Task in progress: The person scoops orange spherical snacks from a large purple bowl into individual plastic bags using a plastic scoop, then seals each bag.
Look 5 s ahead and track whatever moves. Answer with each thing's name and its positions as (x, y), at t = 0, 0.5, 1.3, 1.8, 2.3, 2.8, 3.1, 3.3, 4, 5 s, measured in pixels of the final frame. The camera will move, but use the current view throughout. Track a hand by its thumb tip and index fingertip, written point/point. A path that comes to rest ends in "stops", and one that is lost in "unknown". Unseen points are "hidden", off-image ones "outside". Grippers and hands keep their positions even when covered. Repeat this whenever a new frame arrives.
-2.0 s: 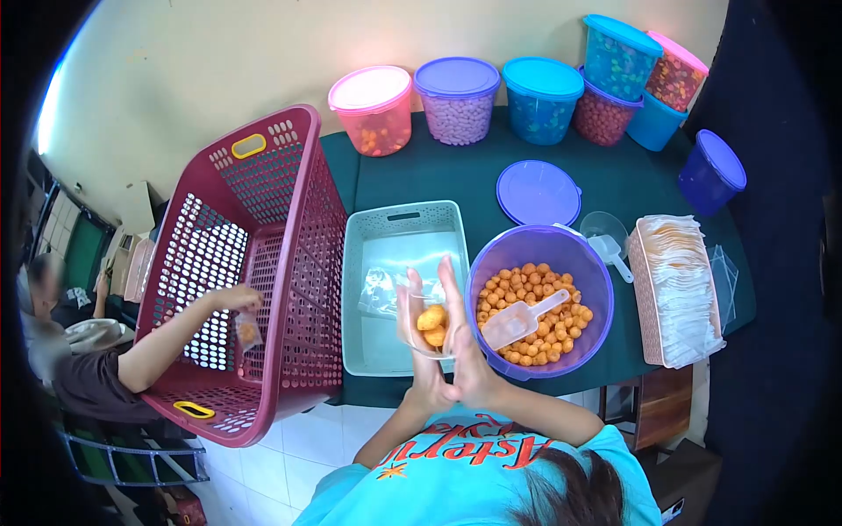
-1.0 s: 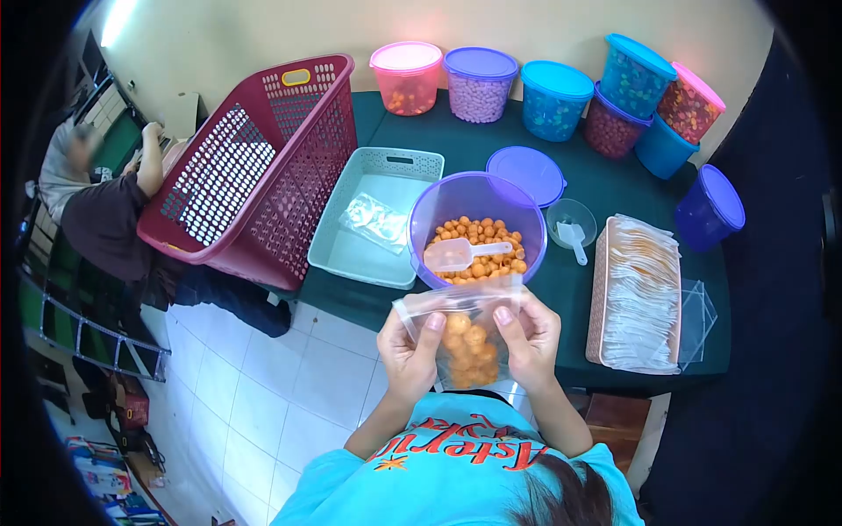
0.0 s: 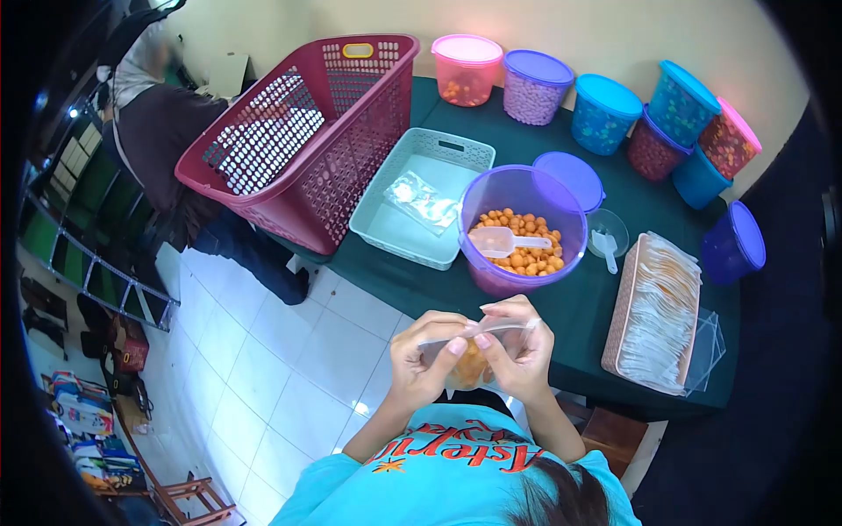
clear zip bag for orange snacks: (470, 358) (426, 336) (335, 194) (337, 184) stops
clear zip bag for orange snacks: hidden hidden hidden hidden hidden hidden (717, 293) (686, 291) (543, 231) (392, 174)
left hand: (466, 344)/(467, 332) (319, 253)/(340, 245) (335, 201)/(370, 205) (415, 279)/(419, 288) (562, 331)/(568, 327) (593, 312)/(595, 303) (618, 300)/(617, 294) (625, 259)/(630, 271) (523, 231)/(550, 193) (356, 159)/(437, 168)
right hand: (477, 337)/(486, 312) (379, 245)/(367, 244) (306, 131)/(329, 108) (497, 255)/(488, 268) (672, 309)/(675, 307) (665, 309)/(662, 298) (723, 301)/(727, 299) (702, 291)/(707, 287) (577, 228)/(584, 206) (413, 175)/(410, 152)

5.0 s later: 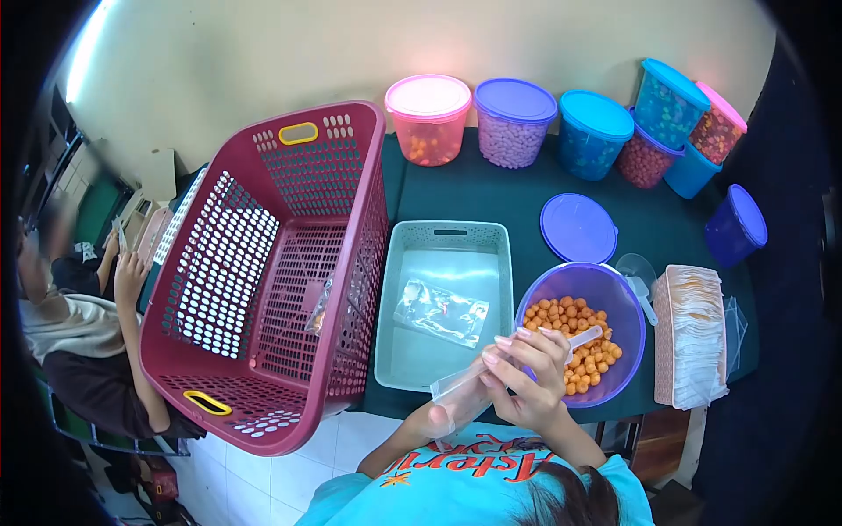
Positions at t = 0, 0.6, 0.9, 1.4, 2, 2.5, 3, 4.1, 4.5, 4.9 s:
clear zip bag for orange snacks: (467, 392) (461, 380) (486, 369) (475, 364) (501, 391) (511, 401) (521, 384) stops
translucent plastic scoop: (579, 341) (579, 341) (579, 341) (579, 341) (579, 341) (579, 341) (555, 351) (558, 296) (550, 303) (556, 321)
left hand: (426, 415)/(503, 341) (429, 420)/(479, 331) (452, 417)/(455, 368) (435, 372)/(432, 365) (409, 438)/(433, 347) (510, 449)/(533, 367) (530, 425)/(526, 346) stops
right hand: (486, 373)/(482, 359) (487, 377)/(490, 370) (538, 358)/(544, 352) (546, 360)/(546, 352) (541, 400)/(535, 389) (546, 414)/(542, 404) (574, 349)/(574, 336) (573, 301)/(574, 293) (565, 305)/(565, 300) (568, 321)/(574, 316)

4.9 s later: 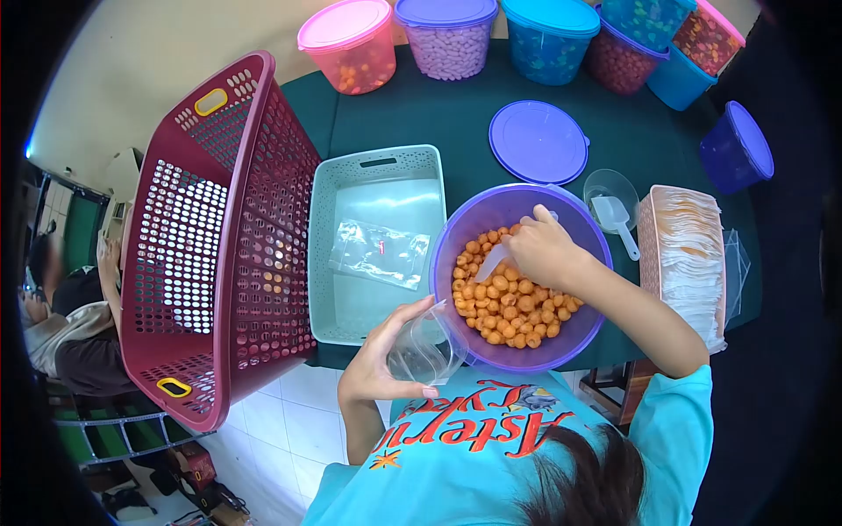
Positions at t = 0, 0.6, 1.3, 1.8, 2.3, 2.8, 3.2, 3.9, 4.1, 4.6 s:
clear zip bag for orange snacks: (424, 350) (425, 348) (426, 348) (426, 350) (427, 338) (439, 325) (471, 325) (452, 337) stops
translucent plastic scoop: (497, 259) (514, 296) (502, 295) (519, 317) (513, 294) (527, 283) (501, 316) (532, 242) (519, 258) (526, 284)
left hand: (437, 399)/(430, 300) (439, 398)/(431, 300) (440, 396)/(433, 299) (440, 395)/(433, 300) (444, 386)/(433, 293) (471, 368)/(434, 277) (495, 368)/(459, 279) (483, 377)/(446, 282) (481, 378)/(445, 282) (474, 384)/(441, 278)
right hand: (514, 259)/(523, 251) (535, 286)/(539, 286) (528, 295)/(530, 286) (539, 306)/(547, 306) (537, 275)/(552, 282) (561, 251)/(572, 254) (535, 294)/(536, 278) (553, 246)/(556, 238) (545, 264)/(540, 249) (547, 273)/(536, 267)

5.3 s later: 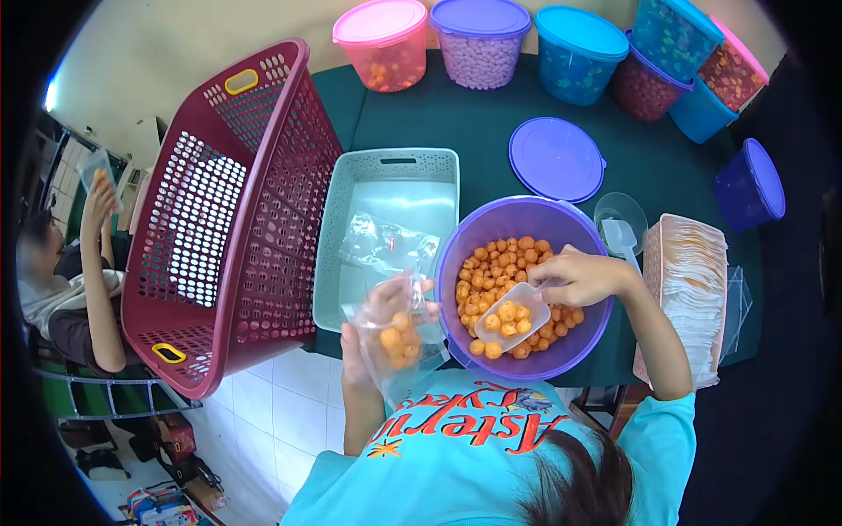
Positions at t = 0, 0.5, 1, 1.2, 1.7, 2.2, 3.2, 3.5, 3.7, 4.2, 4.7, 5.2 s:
clear zip bag for orange snacks: (397, 339) (450, 302) (459, 297) (464, 295) (464, 284) (493, 315) (519, 327) (509, 330) (510, 327) (504, 344) (516, 368) (511, 393)
translucent plastic scoop: (517, 314) (555, 247) (575, 250) (556, 306) (533, 274) stops
left hand: (332, 326)/(406, 275) (484, 344)/(438, 250) (493, 335)/(441, 244) (497, 336)/(441, 240) (464, 301)/(427, 233) (468, 298)/(456, 286) (527, 359)/(525, 284) (524, 347)/(526, 289) (521, 339)/(519, 293) (505, 363)/(500, 271) (495, 334)/(498, 321) (511, 349)/(515, 341)
right hand: (545, 300)/(543, 296) (593, 233)/(597, 224) (618, 248)/(620, 237) (581, 291)/(583, 281) (520, 299)/(515, 292) (534, 298)/(528, 288) (567, 298)/(548, 286) (545, 311)/(534, 299) (539, 320)/(537, 288) (521, 353)/(522, 276) (550, 328)/(542, 317) (537, 351)/(536, 339)

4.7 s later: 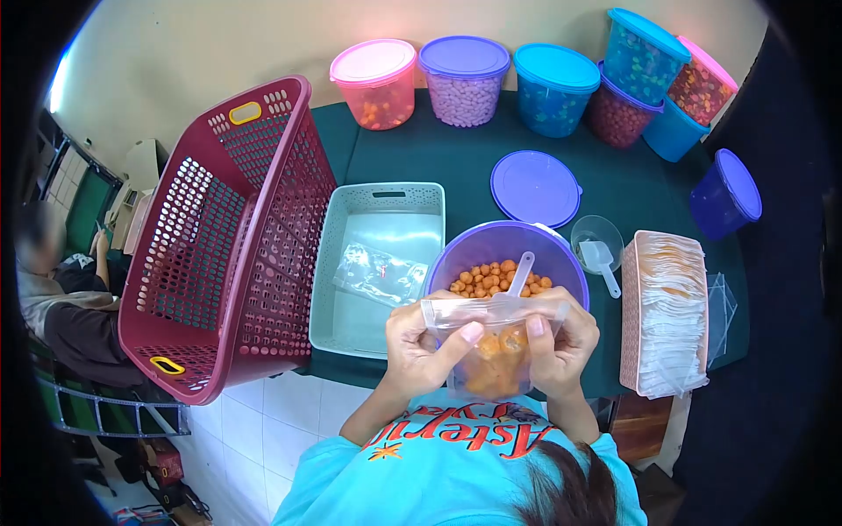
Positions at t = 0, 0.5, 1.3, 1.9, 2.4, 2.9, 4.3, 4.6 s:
clear zip bag for orange snacks: (495, 347) (488, 357) (481, 360) (337, 281) (265, 332) hidden (260, 329) (260, 329)
clear zip bag for orange snacks: hidden hidden hidden hidden hidden hidden (501, 367) (434, 395)
left hand: (477, 327)/(479, 315) (492, 341)/(495, 333) (396, 373)/(418, 362) (278, 371)/(287, 350) (306, 379)/(322, 360) (380, 395)/(402, 385) (403, 372)/(508, 273) (348, 414)/(443, 305)
right hand: (524, 320)/(517, 312) (515, 343)/(513, 331) (472, 361)/(457, 354) (214, 287)/(208, 253) (189, 291)/(205, 246) (609, 354)/(612, 344) (533, 334)/(528, 329) (467, 357)/(465, 317)

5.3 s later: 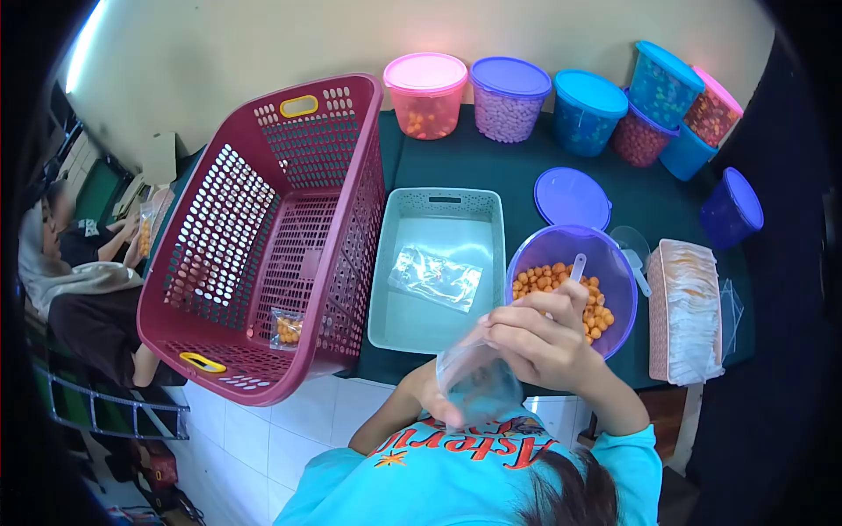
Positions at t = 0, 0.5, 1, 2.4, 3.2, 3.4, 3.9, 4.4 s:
clear zip bag for orange snacks: (476, 375) (461, 360) (478, 357) (553, 339) (543, 337) (540, 338) (538, 337) (535, 348)
translucent plastic scoop: (574, 279) (574, 279) (566, 309) (585, 324) (570, 319) (579, 319) (561, 317) (582, 323)
left hand: (459, 410)/(510, 313) (458, 393)/(498, 319) (493, 400)/(496, 313) (563, 365)/(565, 302) (552, 367)/(554, 307) (555, 370)/(557, 320) (560, 370)/(561, 315) (551, 387)/(558, 328)
right hand: (499, 346)/(498, 334) (513, 367)/(508, 359) (585, 290)/(571, 287) (629, 333)/(623, 320) (613, 335)/(608, 324) (626, 314)/(616, 303) (593, 325)/(581, 320) (633, 307)/(623, 303)

